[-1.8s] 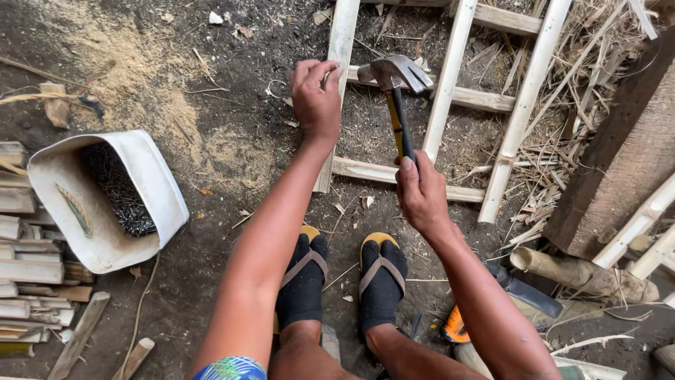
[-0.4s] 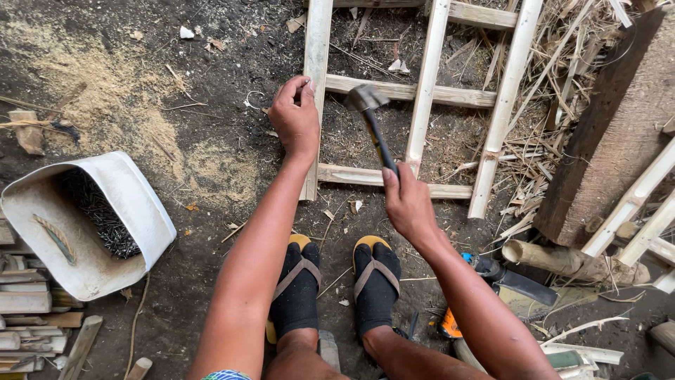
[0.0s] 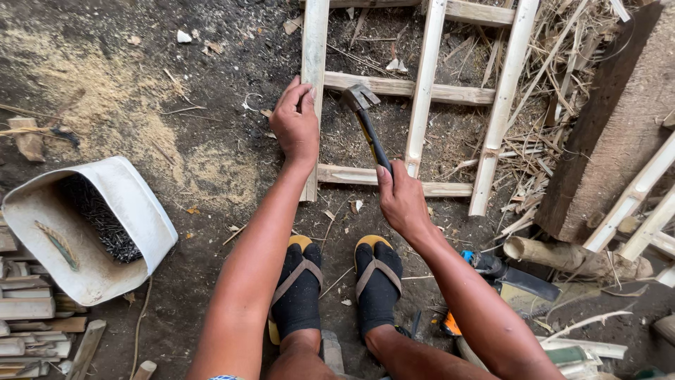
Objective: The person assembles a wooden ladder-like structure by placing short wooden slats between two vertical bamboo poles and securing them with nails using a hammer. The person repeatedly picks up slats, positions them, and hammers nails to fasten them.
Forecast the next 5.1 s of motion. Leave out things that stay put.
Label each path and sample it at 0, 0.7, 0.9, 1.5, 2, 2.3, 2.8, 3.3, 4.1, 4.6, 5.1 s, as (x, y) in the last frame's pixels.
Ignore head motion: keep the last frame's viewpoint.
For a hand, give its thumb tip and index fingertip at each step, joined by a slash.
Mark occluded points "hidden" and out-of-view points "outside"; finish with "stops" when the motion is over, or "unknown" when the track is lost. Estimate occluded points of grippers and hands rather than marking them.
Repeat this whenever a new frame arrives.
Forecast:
claw hammer with yellow and black handle: (370, 129) (373, 190) (377, 198) (374, 206) (376, 192) (388, 155) (384, 142) (349, 105) (366, 109) (365, 105) (356, 111)
long split bamboo slat with grey stain: (313, 63) (312, 72) (310, 75) (308, 82) (305, 80) (308, 76) (308, 73) (308, 73) (308, 73) (307, 62) (308, 52)
left hand: (309, 92)/(307, 84) (306, 107)/(304, 98) (306, 114)/(305, 107) (304, 126)/(301, 118) (300, 121)/(298, 114) (307, 92)/(305, 86) (302, 82)/(299, 79) (312, 82)/(309, 84) (324, 88)/(293, 66) (323, 88)/(292, 73) (323, 91)/(292, 75)
right hand: (380, 167)/(383, 177) (382, 220)/(385, 218) (386, 228)/(389, 230) (384, 237)/(388, 237) (384, 223)/(387, 223) (394, 192)/(396, 196) (392, 182)/(393, 187) (365, 145)/(370, 147) (377, 146)/(381, 153) (376, 142)/(383, 152) (368, 151)/(372, 153)

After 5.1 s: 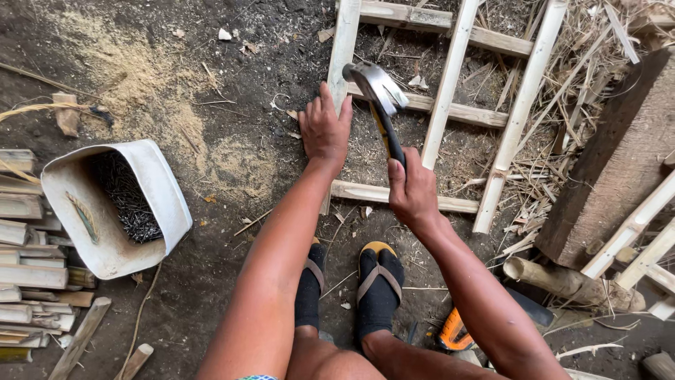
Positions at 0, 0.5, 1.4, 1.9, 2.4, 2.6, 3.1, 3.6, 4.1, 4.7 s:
claw hammer with yellow and black handle: (384, 121) (414, 107) (395, 123) (386, 133) (372, 126) (371, 124) (392, 116) (408, 87) (426, 85) (380, 115)
left hand: (349, 101)/(322, 84) (350, 101)/(325, 86) (350, 102)/(323, 87) (350, 102)/(324, 84) (350, 113)/(323, 87) (346, 116)/(323, 85) (348, 104)/(323, 88) stops
right hand: (392, 160)/(394, 162) (417, 144)/(404, 158) (401, 166)/(398, 173) (397, 170)/(401, 163) (393, 151)/(401, 142) (393, 148)/(401, 141) (402, 151)/(395, 160) (414, 140)/(404, 156) (428, 133)/(414, 149) (388, 145)/(386, 161)

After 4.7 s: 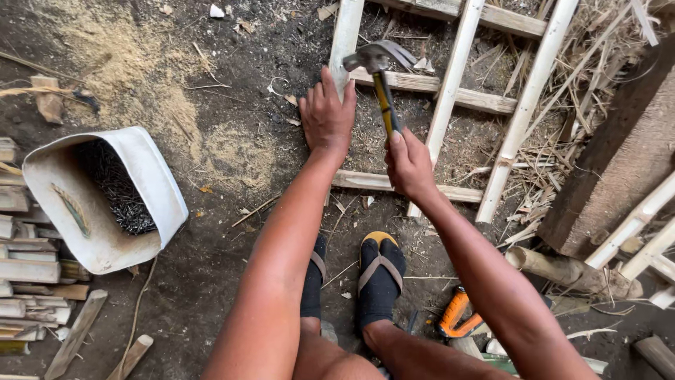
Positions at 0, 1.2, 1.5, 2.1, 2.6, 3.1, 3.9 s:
claw hammer with yellow and black handle: (385, 100) (400, 110) (382, 110) (363, 199) (362, 196) (364, 178) (372, 180)
long split bamboo slat with grey stain: (342, 55) (337, 46) (339, 50) (282, 47) (278, 48) (271, 42) (246, 83)
short bamboo slat: (368, 180) (368, 180) (353, 186) (353, 167) stops
short bamboo slat: (397, 80) (392, 76) (396, 88) (380, 84) stops
left hand: (352, 86)/(324, 70) (338, 96)/(323, 66) (339, 80)/(326, 48) (298, 66)/(282, 67) (295, 76)/(292, 82) (291, 51)/(286, 68) (272, 97)/(285, 96)
right hand: (393, 132)/(390, 149) (403, 150)/(407, 152) (392, 146)/(404, 149) (375, 227)/(387, 220) (372, 212)/(385, 205) (377, 210)/(388, 208) (383, 215)/(379, 221)

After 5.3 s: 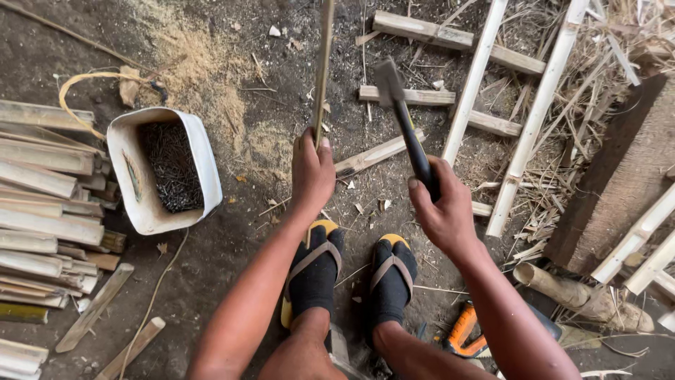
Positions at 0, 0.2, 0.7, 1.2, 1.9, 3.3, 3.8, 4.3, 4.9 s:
claw hammer with yellow and black handle: (407, 129) (393, 136) (392, 141) (395, 135) (379, 129) (390, 121) (400, 141) (410, 166) (397, 196)
long split bamboo slat with grey stain: (322, 79) (346, 86) (346, 103) (326, 103) (328, 108) (344, 100) (346, 99) (357, 92) (357, 92)
left hand: (327, 136)/(317, 130) (337, 146)/(316, 135) (343, 153)/(333, 149) (317, 138)/(330, 150) (315, 141)/(326, 157) (331, 158)/(319, 138) (302, 168)/(295, 149) (353, 172)/(352, 176) (315, 161)/(318, 166)
right hand: (414, 180)/(415, 168) (410, 187)/(414, 152) (394, 191)/(400, 186) (415, 149)/(400, 148) (401, 157)/(392, 135) (418, 167)/(400, 136) (443, 169)/(422, 153) (450, 200)/(428, 180) (425, 234)/(415, 204)

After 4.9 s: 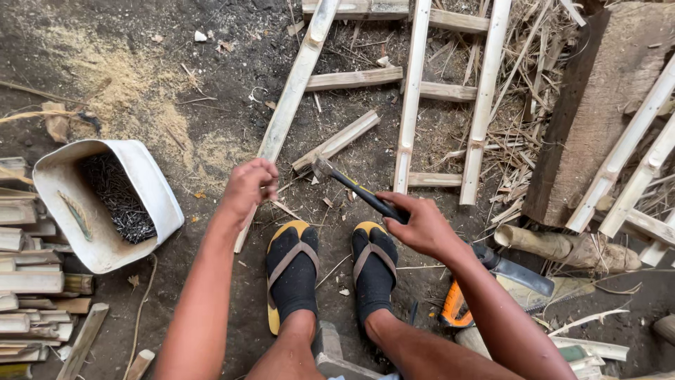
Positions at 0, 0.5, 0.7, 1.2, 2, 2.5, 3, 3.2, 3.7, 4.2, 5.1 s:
claw hammer with yellow and black handle: (359, 190) (379, 177) (387, 176) (375, 187) (390, 185) (377, 193) (374, 190) (377, 180) (383, 170) (389, 186) (384, 172)
long split bamboo slat with grey stain: (295, 87) (264, 79) (242, 74) (268, 82) (203, 96) (213, 94) (219, 96) (211, 89) (209, 95) (241, 75) (252, 90)
left hand: (274, 171)/(278, 175) (290, 143)/(281, 140) (289, 102)/(274, 108) (299, 102)/(264, 93) (269, 112)/(265, 124) (317, 108)/(309, 122) (316, 114)/(309, 128) (313, 113)/(307, 127) (277, 152)/(284, 138) (326, 112)/(315, 111) (339, 98)/(328, 109)
right hand: (392, 222)/(379, 194) (383, 215)/(383, 200) (390, 213)/(390, 200) (388, 220)/(390, 216) (396, 214)/(389, 220) (384, 207)/(372, 223) (373, 211)/(379, 215) (377, 212)/(378, 219) (386, 204)/(389, 216) (404, 202)/(397, 220) (384, 193)/(373, 207)

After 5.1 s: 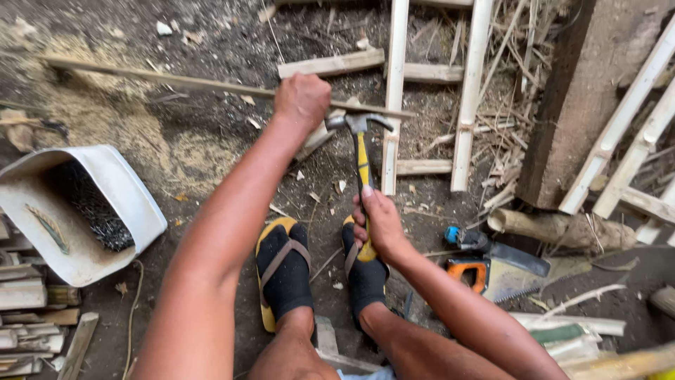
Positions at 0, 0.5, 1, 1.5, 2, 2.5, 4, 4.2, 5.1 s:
claw hammer with yellow and black handle: (364, 169) (372, 167) (378, 151) (344, 157) (351, 175) (310, 230) (310, 230) (310, 230) hidden
long weathered bamboo slat: hidden hidden hidden hidden outside outside outside outside (31, 313)
left hand: (317, 90)/(306, 102) (305, 93)/(308, 96) (355, 71)/(346, 66) (332, 97)/(331, 99) (280, 198)/(275, 194) (225, 181)/(233, 186) (119, 234)/(99, 228) (189, 149)/(182, 136) (81, 294)/(96, 280)
right hand: (367, 190)/(357, 204) (379, 184)/(374, 201) (377, 179)/(380, 192) (356, 190)/(370, 191) (367, 203)/(376, 185) (239, 226)/(236, 216) (110, 147)/(112, 143) (250, 65)/(234, 40) (14, 329)/outside

